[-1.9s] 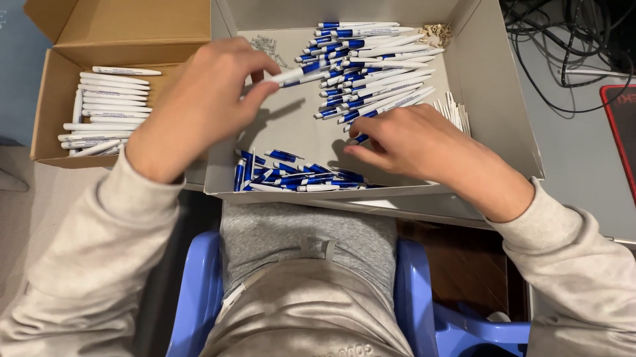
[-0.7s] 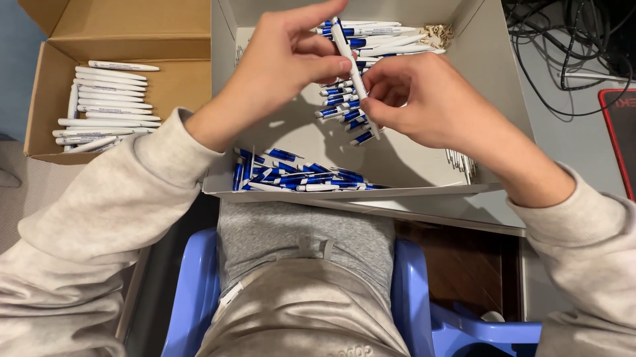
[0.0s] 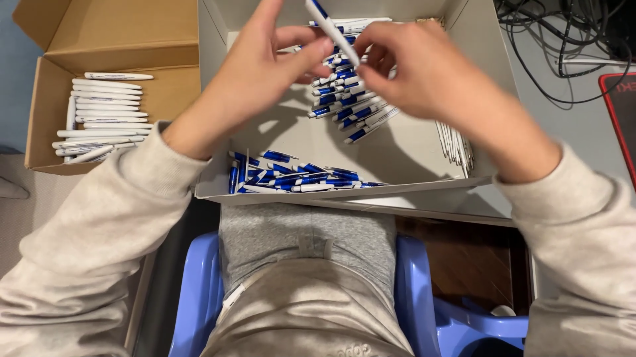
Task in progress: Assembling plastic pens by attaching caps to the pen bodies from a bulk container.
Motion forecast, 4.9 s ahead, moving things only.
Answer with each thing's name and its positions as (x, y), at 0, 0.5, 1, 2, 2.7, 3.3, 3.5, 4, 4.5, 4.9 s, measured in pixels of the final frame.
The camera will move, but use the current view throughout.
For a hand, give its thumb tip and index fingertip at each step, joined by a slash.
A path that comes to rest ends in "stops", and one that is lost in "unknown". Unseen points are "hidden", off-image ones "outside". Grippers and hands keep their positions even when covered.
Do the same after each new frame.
assembled white pen with blue cap: (336, 38) (366, 41) stops
left hand: (328, 52)/outside (278, 182)/(274, 157) (262, 157)/(275, 158) (278, 175)/(285, 160) (292, 186)/(325, 152) (232, 69)/(234, 67) (229, 58)/(235, 67) (232, 61)/(235, 65) (226, 58)/(235, 68) (233, 61)/(235, 63)
right hand: (364, 69)/(355, 68) (391, 62)/(390, 50) (428, 101)/(445, 112) (427, 32)/(438, 34) (423, 29)/(433, 31) (434, 7)/(451, 28) (432, 7)/(446, 30) (427, 10)/(441, 32) (425, 10)/(440, 32) (424, 6)/(434, 19)

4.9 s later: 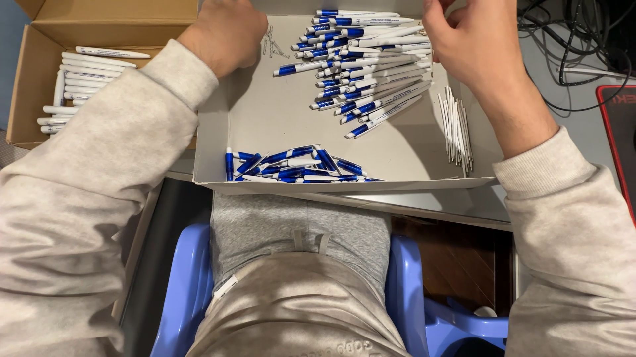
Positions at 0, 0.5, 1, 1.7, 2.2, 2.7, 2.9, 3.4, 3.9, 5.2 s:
thin white ink refill: (432, 58) (431, 5) (358, 49) (353, 66) (356, 66) (356, 64) (355, 65) (362, 73) (351, 85) (349, 75)
small metal spring: hidden hidden (311, 55) (317, 62) (316, 59) (318, 60) (321, 62) (326, 77) (334, 89) (328, 75)
left hand: (235, 47)/(237, 49) (258, 23)/(261, 17) (308, 57)/(309, 59) (316, 56)/(314, 59) (313, 52)/(311, 52) (314, 54)/(314, 55) (319, 60)/(317, 61) (325, 79)/(324, 86) (329, 88)/(328, 94) (134, 37)/(134, 32)
right hand: (437, 2)/(447, 15) (420, 5)/(421, 15) (381, 57)/(376, 52) (374, 74)/(370, 70) (377, 72)/(371, 69) (377, 71)/(372, 68) (375, 73)/(371, 69) (366, 76)/(364, 74) (366, 80)/(365, 87) (367, 80)/(364, 82)

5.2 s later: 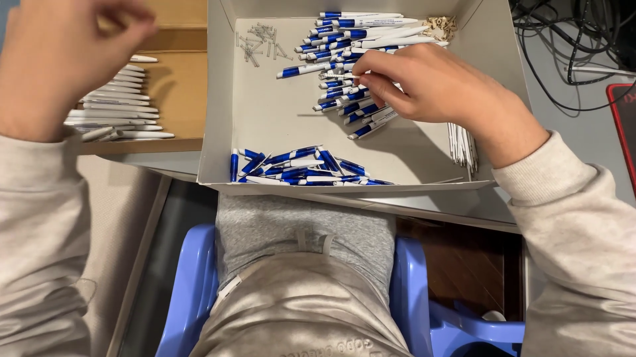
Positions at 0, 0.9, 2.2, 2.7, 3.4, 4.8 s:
thin white ink refill: (352, 76) (355, 79) (369, 68) (364, 78) (348, 84) (374, 71)
small metal spring: (331, 76) (334, 79) hidden (342, 84) (329, 89) hidden
white pen barrel: hidden (125, 97) (308, 83) (314, 99) (328, 106) (315, 94)
left hand: (142, 41)/(143, 37) (134, 102)/(145, 99) (287, 90)/(297, 91) (289, 101)/(299, 102) (307, 110)/(316, 108) (290, 98)/(303, 97)
right hand: (370, 81)/(367, 83) (369, 84)/(367, 84) (380, 70)/(369, 67) (382, 77)/(370, 78) (371, 85)/(347, 83) (375, 78)/(360, 74)

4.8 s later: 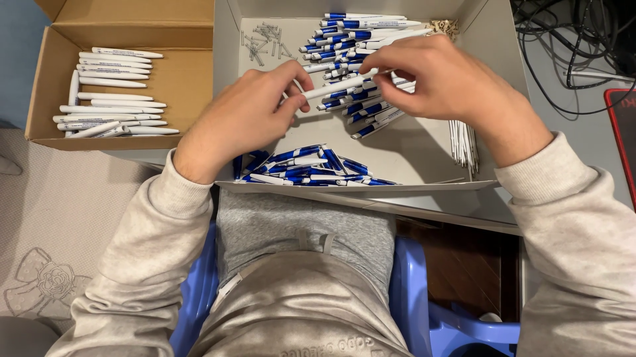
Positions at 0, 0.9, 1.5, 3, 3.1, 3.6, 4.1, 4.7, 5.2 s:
white pen barrel: (326, 90) (319, 73) (319, 101) (328, 111) (330, 101) (297, 46) (305, 50) stops
small cream plastic pen insert: hidden hidden hidden hidden hidden hidden (350, 114) (365, 81) (374, 56)
blue pen cap with white clip: hidden hidden hidden hidden hidden (301, 115) (322, 114) (337, 97) (333, 83)
left hand: (296, 96)/(309, 95) (308, 99)/(308, 88) (293, 123)/(297, 130) (310, 141)/(302, 139) (313, 138)/(309, 134) (321, 89)/(291, 77) (325, 92)/(296, 84) (328, 107)/(297, 91) (331, 96)/(298, 88)
right hand: (380, 78)/(365, 74) (444, 38)/(432, 45) (464, 30)/(457, 37) (443, 11)/(458, 14) (441, 14)/(457, 25) (358, 104)/(348, 110) (348, 125)/(327, 126) (358, 90)/(347, 98) (361, 66)/(348, 70)

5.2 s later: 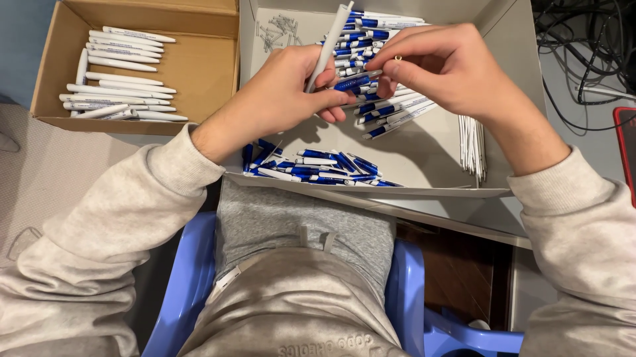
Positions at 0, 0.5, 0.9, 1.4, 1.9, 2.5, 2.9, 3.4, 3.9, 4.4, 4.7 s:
white pen barrel: (328, 48) (326, 48) (327, 51) (329, 48) (332, 52) (333, 53) (335, 58) (337, 63) (339, 68) (336, 61) (337, 58)
small cream plastic pen insert: (397, 59) (401, 52) (396, 60) (396, 56) (376, 73) (369, 83) (367, 87) (362, 93) (368, 101) (368, 97) (372, 89)
blue pen cap with white clip: (353, 82) (346, 75) (347, 82) (348, 83) (350, 88) (349, 90) (350, 94) (347, 99) (351, 103) (351, 101) (355, 94)
left hand: (349, 96)/(317, 85) (347, 93)/(316, 85) (348, 98)/(316, 88) (344, 93)/(316, 82) (347, 101)/(318, 88) (349, 101)/(320, 91) (349, 105)/(321, 94) (346, 109)/(321, 97) (346, 112)/(323, 101) (347, 108)/(323, 97) (353, 103)/(323, 95)
right hand: (383, 67)/(370, 71) (390, 61)/(373, 58) (385, 70)/(369, 63) (389, 62)/(369, 49) (376, 73)/(370, 66) (371, 85)/(369, 79) (368, 90)/(363, 78) (365, 98)/(357, 86) (363, 116)/(364, 99) (370, 103)/(367, 95) (367, 96)/(376, 85)

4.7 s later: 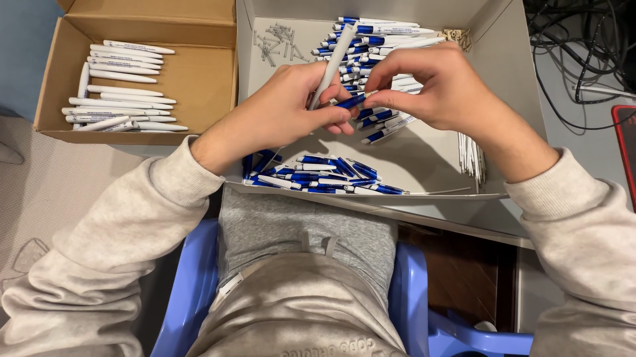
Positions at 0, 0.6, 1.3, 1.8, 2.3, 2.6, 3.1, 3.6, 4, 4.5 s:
white pen barrel: (332, 66) (331, 67) (334, 78) (334, 73) (335, 70) (333, 60) (342, 69) (341, 78) (339, 81) (332, 92)
blue pen cap with white clip: (351, 101) (351, 104) (352, 107) (351, 104) (349, 99) (356, 88) (395, 39) (385, 56) (385, 58) (381, 72)
left hand: (350, 110)/(320, 103) (349, 114)/(318, 104) (350, 113)/(312, 110) (348, 109)/(310, 108) (346, 107)/(306, 102) (357, 107)/(316, 97) (344, 84)/(337, 98) (343, 87)/(333, 101) (340, 88)/(333, 103) (342, 97)/(327, 112)
right hand: (364, 102)/(372, 91) (374, 102)/(368, 97) (372, 109)/(367, 102) (370, 104)/(368, 99) (363, 100)/(361, 97) (364, 92)/(358, 82) (397, 48)/(381, 40) (391, 61)/(378, 50) (390, 62)/(377, 50) (380, 82)/(371, 60)

